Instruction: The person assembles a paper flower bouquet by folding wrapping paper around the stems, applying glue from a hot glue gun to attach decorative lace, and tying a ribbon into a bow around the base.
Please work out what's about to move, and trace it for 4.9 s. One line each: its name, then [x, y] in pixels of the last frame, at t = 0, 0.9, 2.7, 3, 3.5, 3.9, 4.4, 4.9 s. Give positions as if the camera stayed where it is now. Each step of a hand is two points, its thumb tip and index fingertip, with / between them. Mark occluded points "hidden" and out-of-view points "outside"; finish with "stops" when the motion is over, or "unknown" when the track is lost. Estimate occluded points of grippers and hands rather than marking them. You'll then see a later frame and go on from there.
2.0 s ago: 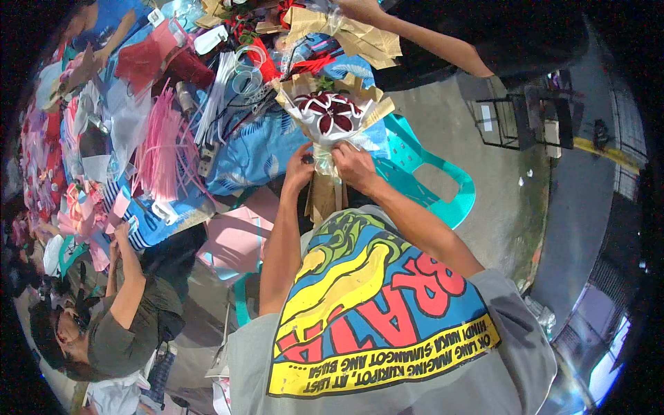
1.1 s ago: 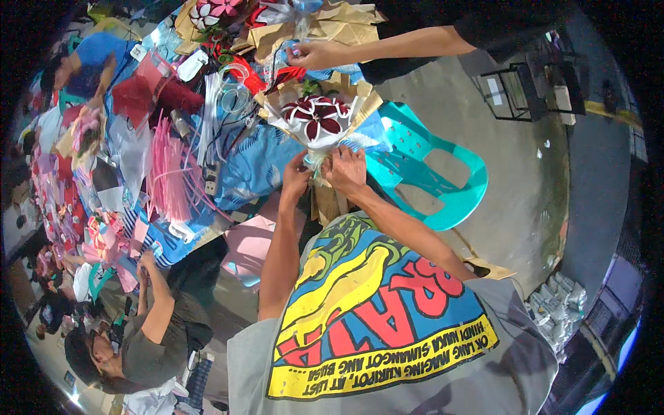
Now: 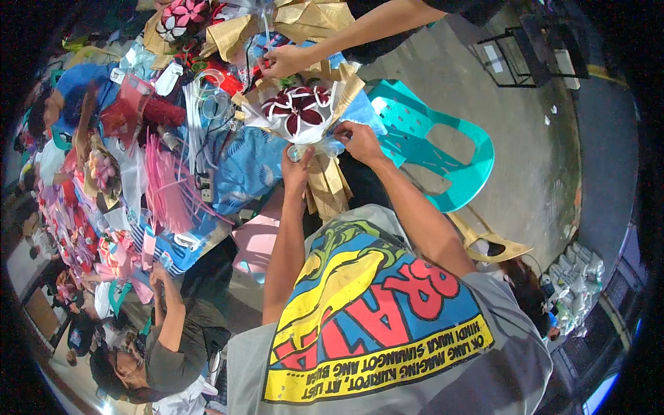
left hand: [312, 146]/[298, 143] [310, 148]/[295, 143] [314, 156]/[292, 144] [314, 158]/[296, 148] [310, 160]/[299, 153] [304, 157]/[299, 155] [311, 163]/[302, 162] [313, 159]/[301, 156]
right hand: [338, 136]/[336, 132] [324, 161]/[328, 157] [321, 154]/[324, 146] [322, 154]/[324, 147] [322, 151]/[325, 146] [326, 150]/[328, 145] stops

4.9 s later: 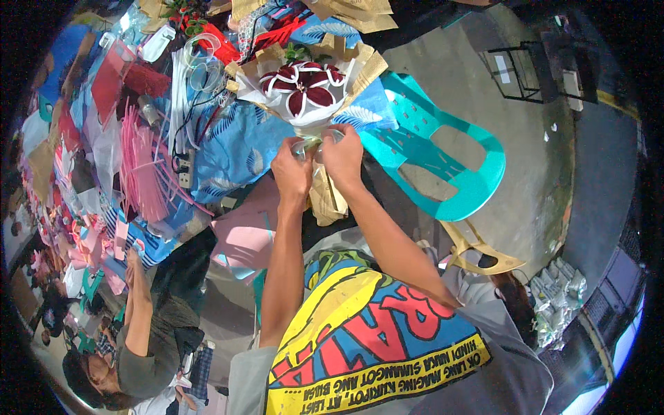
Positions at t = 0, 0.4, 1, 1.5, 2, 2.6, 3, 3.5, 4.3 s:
left hand: [312, 147]/[298, 143] [307, 148]/[289, 136] [296, 150]/[293, 140] [309, 161]/[294, 151] [307, 149]/[299, 154] [293, 142]/[293, 144] stops
right hand: [326, 134]/[333, 129] [331, 145]/[343, 119] [339, 145]/[347, 115] [343, 140]/[352, 118] [333, 129]/[334, 128] [335, 132]/[336, 131] [337, 129]/[338, 129] [337, 129]/[337, 132] [336, 129]/[334, 135]

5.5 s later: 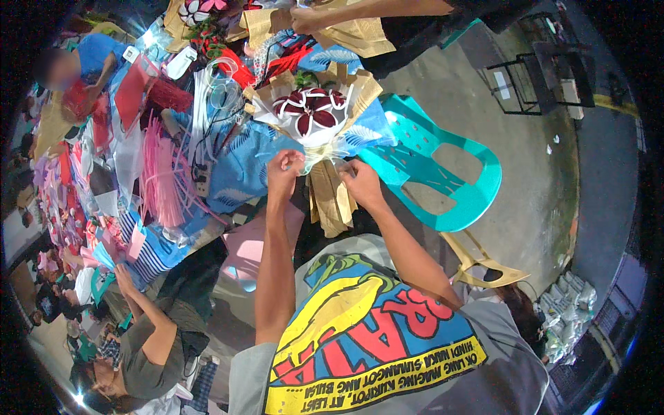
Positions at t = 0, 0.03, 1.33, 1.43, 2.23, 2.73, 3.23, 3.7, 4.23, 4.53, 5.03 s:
left hand: [303, 157]/[300, 154] [304, 159]/[301, 155] [335, 181]/[321, 172] [334, 177]/[320, 167] [320, 161]/[316, 155] [320, 159]/[315, 153] [313, 157]/[312, 150] [319, 162]/[311, 159] [323, 160]/[321, 155] [322, 160]/[324, 156] [320, 160]/[317, 148]
right hand: [341, 172]/[344, 169] [342, 172]/[345, 168] [360, 164]/[354, 160] [353, 160]/[346, 156] [337, 143]/[342, 141] [341, 159]/[341, 155] [353, 165]/[346, 160] [352, 164]/[347, 160] [351, 161]/[347, 155] [350, 164]/[343, 150] [338, 160]/[333, 151]

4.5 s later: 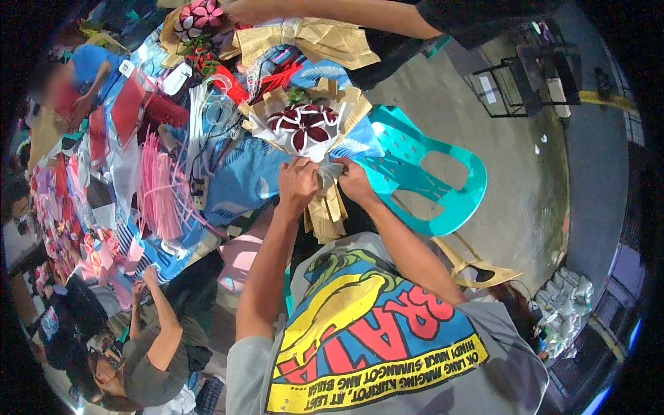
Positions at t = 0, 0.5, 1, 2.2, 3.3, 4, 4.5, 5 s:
sheer pale ribbon with gold edges: [325, 170] [316, 165] [311, 168] stops
left hand: [316, 172]/[317, 168] [314, 172]/[310, 161] [304, 172]/[301, 160] [313, 169]/[303, 160] [321, 172]/[314, 160] [307, 169]/[306, 159] [311, 174]/[305, 173] [305, 164]/[297, 159]
right hand: [342, 175]/[336, 162] [331, 172]/[326, 164] [324, 177]/[326, 173] [321, 170]/[322, 165] stops

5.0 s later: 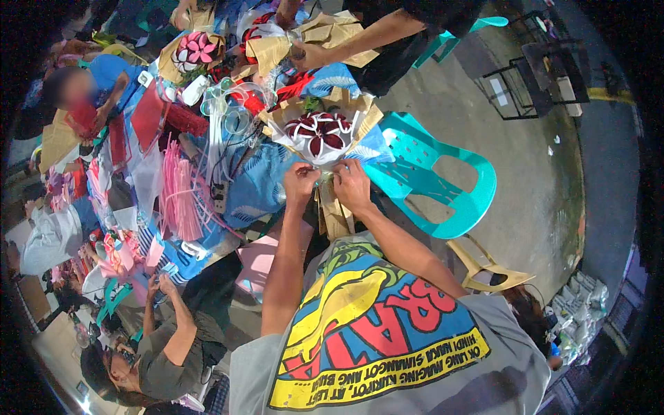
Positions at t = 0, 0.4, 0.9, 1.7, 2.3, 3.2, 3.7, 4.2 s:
right hand: [337, 175]/[338, 171] [339, 176]/[340, 170] [342, 182]/[347, 175] [353, 167]/[353, 160] [344, 190]/[342, 183] [333, 198]/[330, 175] stops

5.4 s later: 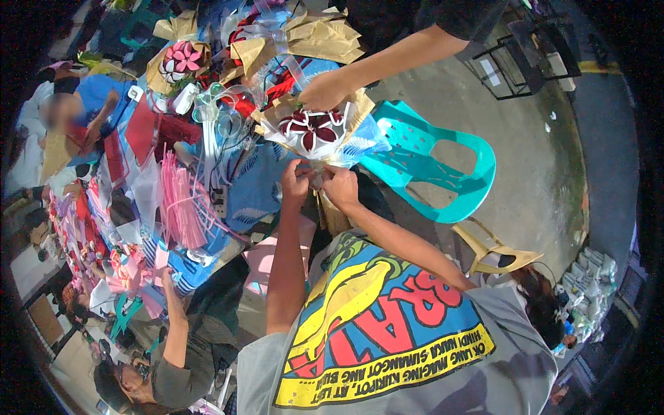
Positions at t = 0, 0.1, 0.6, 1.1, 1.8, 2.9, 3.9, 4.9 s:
sheer pale ribbon with gold edges: [319, 169] [321, 167] [321, 166] [320, 166] [324, 166] [328, 166] [331, 164] [337, 167]
left hand: [315, 173]/[308, 161] [317, 172]/[309, 160] [312, 169]/[306, 157] [312, 166]/[307, 161] [315, 170]/[307, 161] [317, 169]/[305, 155] [322, 168]/[308, 161] [325, 173]/[326, 166]
right hand: [325, 173]/[326, 166] [326, 172]/[328, 166] [325, 171]/[327, 164] [324, 173]/[324, 163] [329, 178]/[326, 165] [335, 177]/[327, 166] [339, 184]/[331, 164] [349, 177]/[349, 174]

